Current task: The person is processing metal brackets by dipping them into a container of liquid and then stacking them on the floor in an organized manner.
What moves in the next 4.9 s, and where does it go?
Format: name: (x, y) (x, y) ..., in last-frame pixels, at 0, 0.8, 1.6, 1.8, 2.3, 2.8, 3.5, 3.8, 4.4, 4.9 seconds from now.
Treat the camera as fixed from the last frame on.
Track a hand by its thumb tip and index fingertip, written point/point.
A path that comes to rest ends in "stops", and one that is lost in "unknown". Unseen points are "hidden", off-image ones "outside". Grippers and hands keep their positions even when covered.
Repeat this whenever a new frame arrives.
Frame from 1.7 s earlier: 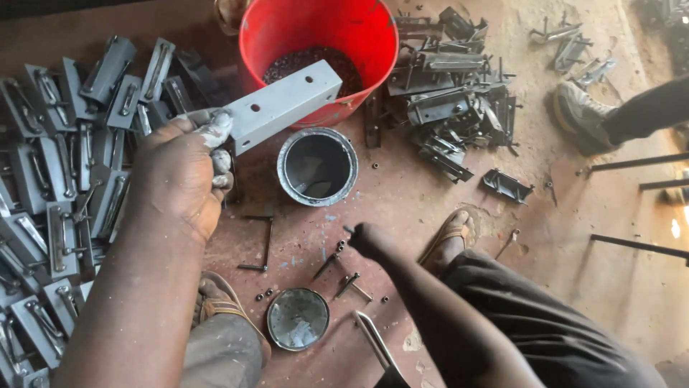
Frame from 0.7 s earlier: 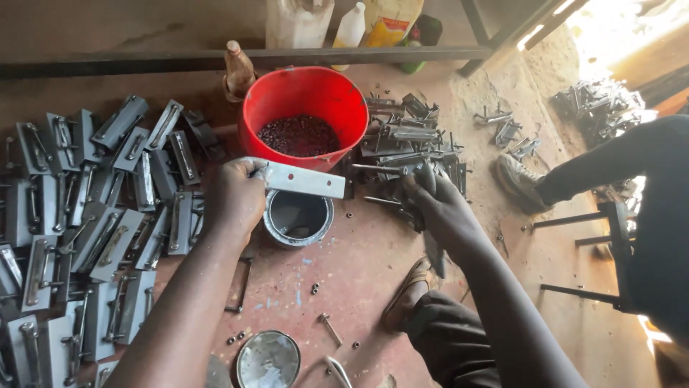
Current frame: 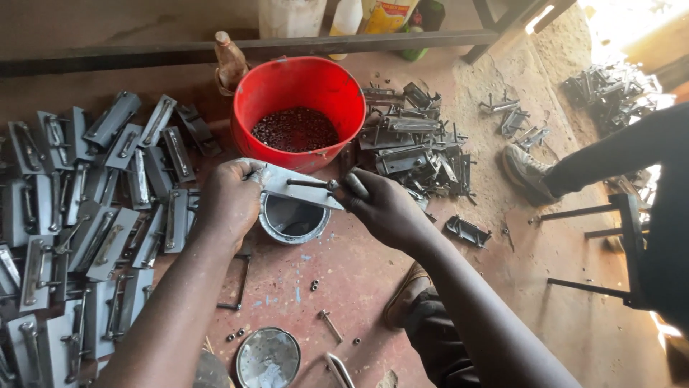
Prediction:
grey metal angle bracket: (296, 185) (299, 190) (306, 216) (318, 193) (296, 183) (258, 233) (250, 261) (258, 257) (242, 196) (224, 141)
paintbrush: (357, 186) (342, 186) (340, 200) (364, 224) (330, 238) (355, 216) (298, 222) (313, 210) (358, 158) (349, 177)
metal strap with two bolts: (325, 188) (324, 200) (322, 222) (332, 209) hidden hidden hidden hidden hidden (236, 124)
left hand: (270, 174)/(272, 170) (281, 181)/(284, 178) (305, 194)/(317, 191) (275, 165)/(278, 152) (309, 176)/(311, 201) (262, 244)/(233, 245) (240, 244)/(219, 268) (249, 242)/(226, 259) (251, 222)/(198, 192) (253, 171)/(192, 115)
right hand: (340, 195)/(349, 197) (319, 209)/(338, 191) (326, 210)/(337, 205) (331, 199)/(331, 206) (307, 201)/(305, 196) (341, 187)/(341, 207) (295, 222)/(296, 209) (301, 212)/(303, 201) (360, 150)/(360, 156) (357, 159)/(363, 172)

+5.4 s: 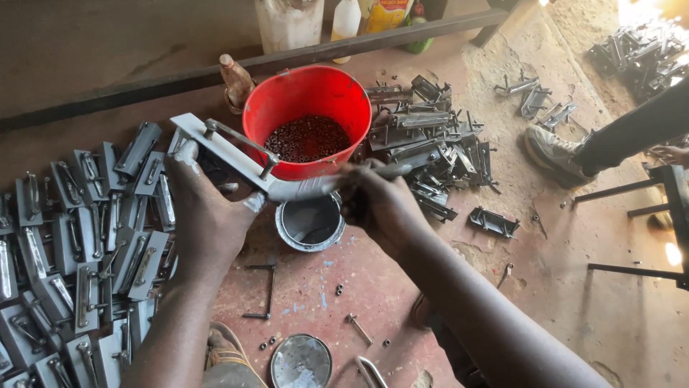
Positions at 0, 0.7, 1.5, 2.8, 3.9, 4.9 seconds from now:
grey metal angle bracket: (224, 157) (228, 161) (238, 180) (244, 180) (295, 198) (310, 211)
paintbrush: (339, 183) (349, 185) (314, 275) (308, 299) (386, 231) (363, 241)
metal strap with two bolts: (269, 291) (269, 291) (269, 291) (305, 309) (351, 205) (317, 225)
left hand: (261, 188)/(195, 139) (267, 181)/(195, 138) (237, 166)/(248, 194) (230, 171)/(252, 200) (285, 157)/(320, 198) (307, 194)/(329, 226)
right hand: (349, 167)/(356, 175) (349, 179)/(359, 187) (315, 271)/(325, 275) (320, 302)/(304, 299) (358, 190)/(358, 199) (316, 220)/(339, 196)

